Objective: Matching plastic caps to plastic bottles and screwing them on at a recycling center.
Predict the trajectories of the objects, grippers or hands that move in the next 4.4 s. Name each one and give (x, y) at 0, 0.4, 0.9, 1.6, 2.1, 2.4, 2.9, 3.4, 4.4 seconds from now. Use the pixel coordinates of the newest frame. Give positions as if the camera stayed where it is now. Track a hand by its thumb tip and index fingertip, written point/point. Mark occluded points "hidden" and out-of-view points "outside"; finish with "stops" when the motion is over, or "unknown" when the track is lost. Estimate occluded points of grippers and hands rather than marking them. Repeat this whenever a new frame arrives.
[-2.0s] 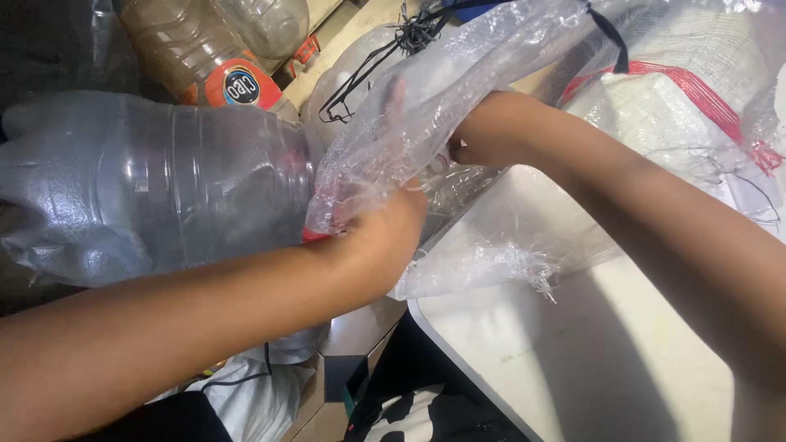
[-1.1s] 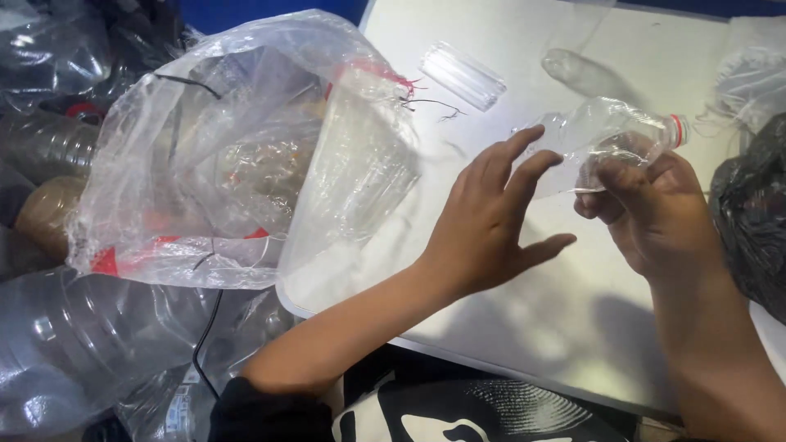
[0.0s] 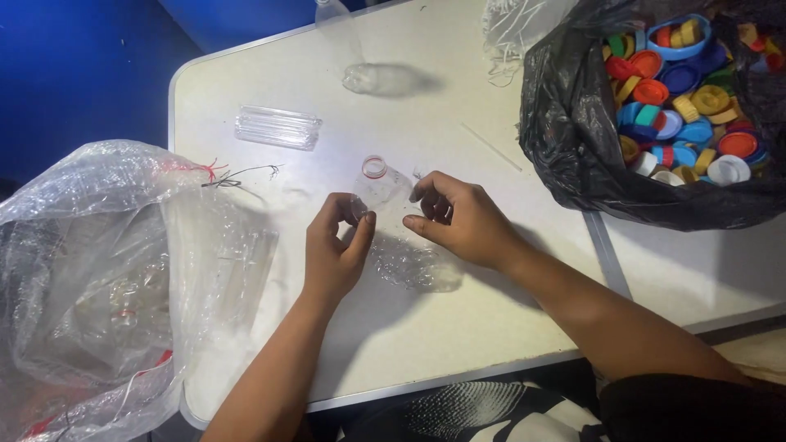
crumpled clear plastic bottle with red neck ring: (391, 223) (385, 222) (379, 225) (377, 229) (370, 232) (378, 244) (379, 247) (383, 245) (391, 245)
orange bottle cap: hidden hidden hidden hidden (633, 48) (433, 191) (510, 126) (653, 79) (653, 79)
left hand: (373, 214)/(367, 211) (361, 205)/(357, 197) (359, 204)/(354, 195) (362, 206)/(355, 196) (351, 207)/(347, 200) (370, 225)/(366, 217) (374, 228)/(371, 221) (377, 223)/(374, 214) (382, 221)/(377, 212)
right hand: (408, 221)/(421, 212) (583, 99)/(584, 99) (670, 83)/(695, 30) (676, 56)/(694, 11) (640, 64)/(655, 41) (443, 205)/(433, 180) (507, 159)/(507, 128) (696, 54)/(705, 20) (746, 157)/(773, 115)

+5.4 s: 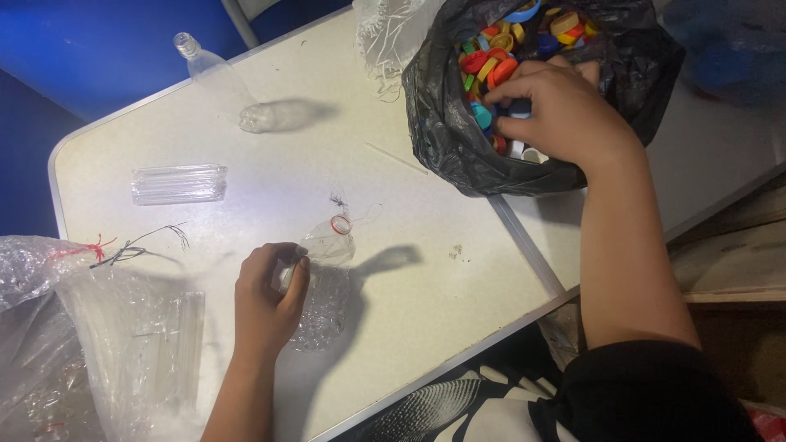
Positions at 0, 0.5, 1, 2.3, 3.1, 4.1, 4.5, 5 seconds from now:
crumpled clear plastic bottle with red neck ring: (318, 282) (317, 285) (310, 286) (307, 287) (316, 248) (330, 85) outside outside
orange bottle cap: (502, 71) (528, 77) (356, 223) (334, 230) (293, 193) (285, 14) outside outside
white woven sack: (393, 37) (393, 37) (393, 37) (393, 37) (393, 37) (393, 37) (393, 37) outside
left hand: (305, 261)/(298, 252) (302, 264)/(295, 255) (298, 268)/(291, 259) (302, 275)/(295, 265) (317, 272)/(291, 241) (303, 260)/(292, 228) (332, 264)/(332, 246) (421, 1)/outside
right hand: (501, 129)/(493, 101) (523, 94)/(540, 75) (370, 233)/(359, 212) (337, 247)/(345, 226) (332, 250)/(330, 237) (369, 130)/(368, 117) outside outside

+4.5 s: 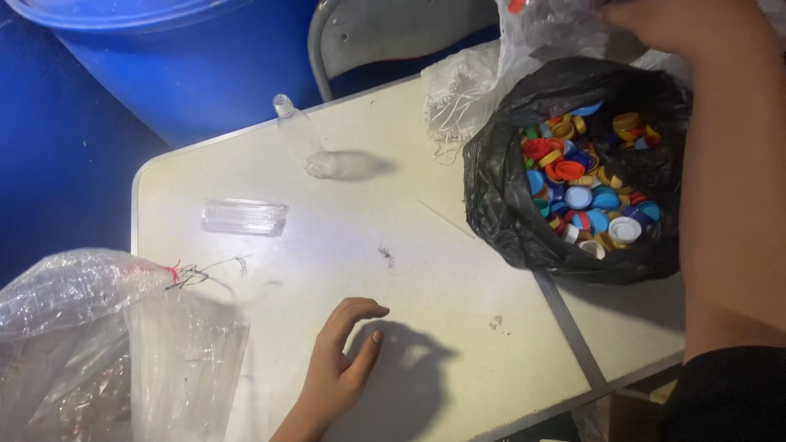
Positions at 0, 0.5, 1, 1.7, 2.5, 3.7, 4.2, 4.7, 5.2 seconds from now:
crumpled clear plastic bottle with red neck ring: (553, 22) (578, 24) (585, 45) (595, 53) hidden hidden hidden hidden hidden
orange bottle cap: (517, 5) (548, 16) (561, 36) (563, 42) hidden hidden hidden hidden hidden
white woven sack: (540, 49) (618, 25) (630, 22) (608, 37) (471, 116) stops
left hand: (380, 331)/(381, 311) (503, 98)/(520, 81) (548, 5)/outside (509, 14)/outside (286, 342)/(291, 311) outside outside outside outside
right hand: (608, 10)/(626, 3) (624, 20)/(629, 5) (620, 56)/(624, 41) (623, 61)/(618, 36) unknown

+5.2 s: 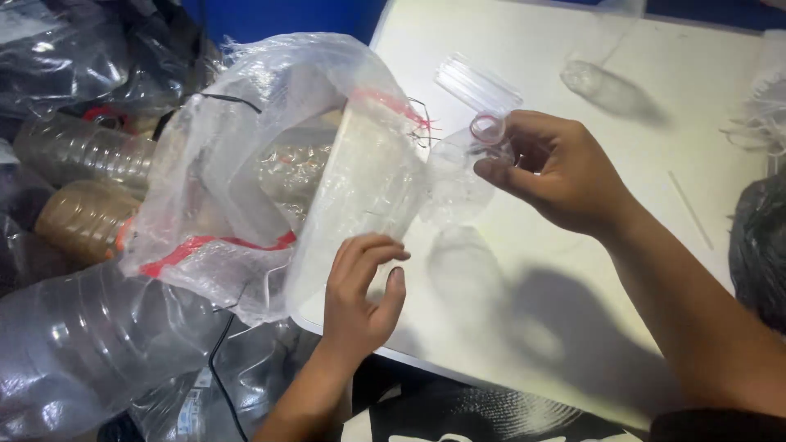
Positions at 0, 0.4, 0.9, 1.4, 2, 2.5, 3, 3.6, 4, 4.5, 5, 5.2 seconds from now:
crumpled clear plastic bottle with red neck ring: (461, 172) (553, 188) (563, 175) stops
left hand: (397, 267)/(400, 254) (474, 250)/(457, 204) (550, 251)/(549, 214) (621, 342)/(646, 338) outside outside outside outside outside outside outside outside
right hand: (476, 176)/(476, 160) (583, 229)/(584, 206) (651, 288)/(641, 262) (679, 298)/(673, 285) outside outside outside outside outside outside outside outside

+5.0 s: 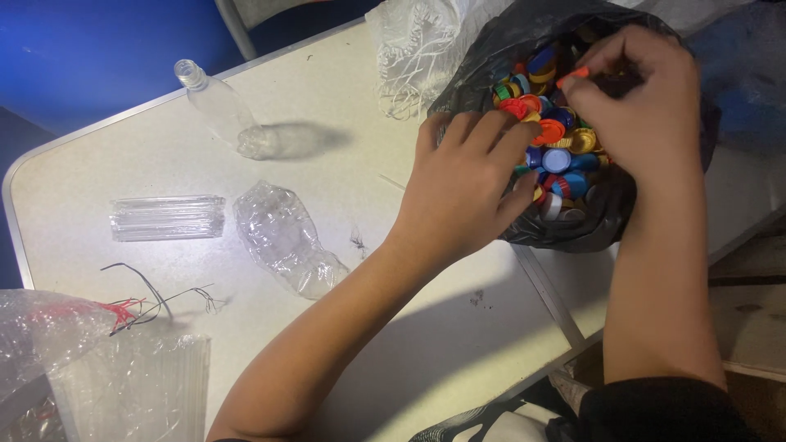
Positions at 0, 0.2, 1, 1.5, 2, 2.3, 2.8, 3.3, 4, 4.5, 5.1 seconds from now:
crumpled clear plastic bottle with red neck ring: (286, 239) (286, 239) (276, 249) (286, 277) (272, 291) (279, 292) (284, 293) (288, 294) (323, 246) (321, 228) outside
orange bottle cap: (574, 77) (574, 143) (341, 259) (349, 253) (343, 260) (331, 269) (332, 273) (338, 272) (270, 189) (265, 163) hidden
left hand: (530, 190)/(526, 134) (521, 171)/(524, 110) (267, 310)/(274, 261) (298, 314)/(291, 279) (257, 300)/(248, 287) (265, 302)/(254, 289) (270, 301)/(261, 293) (275, 299)/(265, 293) (311, 297)/(299, 281) (309, 287)/(311, 273) (421, 119)/(430, 98)
right hand: (563, 87)/(584, 76) (574, 147)/(593, 131) (349, 280)/(341, 256) (353, 267)/(349, 242) (349, 275)/(341, 250) (340, 287)/(328, 260) (328, 286)/(334, 268) (336, 272)/(345, 268) (345, 273)/(341, 256) (360, 251)/(350, 232) outside

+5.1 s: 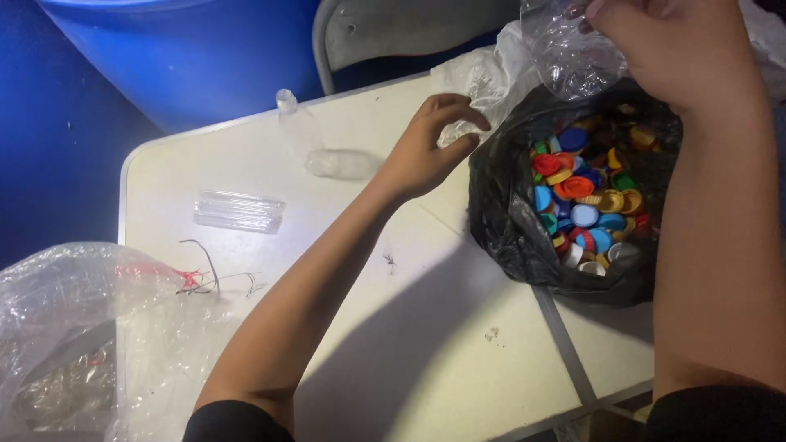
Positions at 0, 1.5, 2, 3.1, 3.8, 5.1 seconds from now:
crumpled clear plastic bottle with red neck ring: (571, 43) (593, 53) hidden hidden hidden hidden
white woven sack: (522, 61) (650, 29) (651, 75) (651, 75) (651, 75) hidden
left hand: (472, 150)/(482, 134) (501, 91)/(525, 55) (402, 231)/(415, 196) (318, 320)/(330, 299) (312, 318)/(319, 296) outside
right hand: (597, 10)/outside (582, 69)/(589, 46) (430, 119)/(423, 83) (338, 342)/(344, 343) (351, 342)/(349, 344) outside

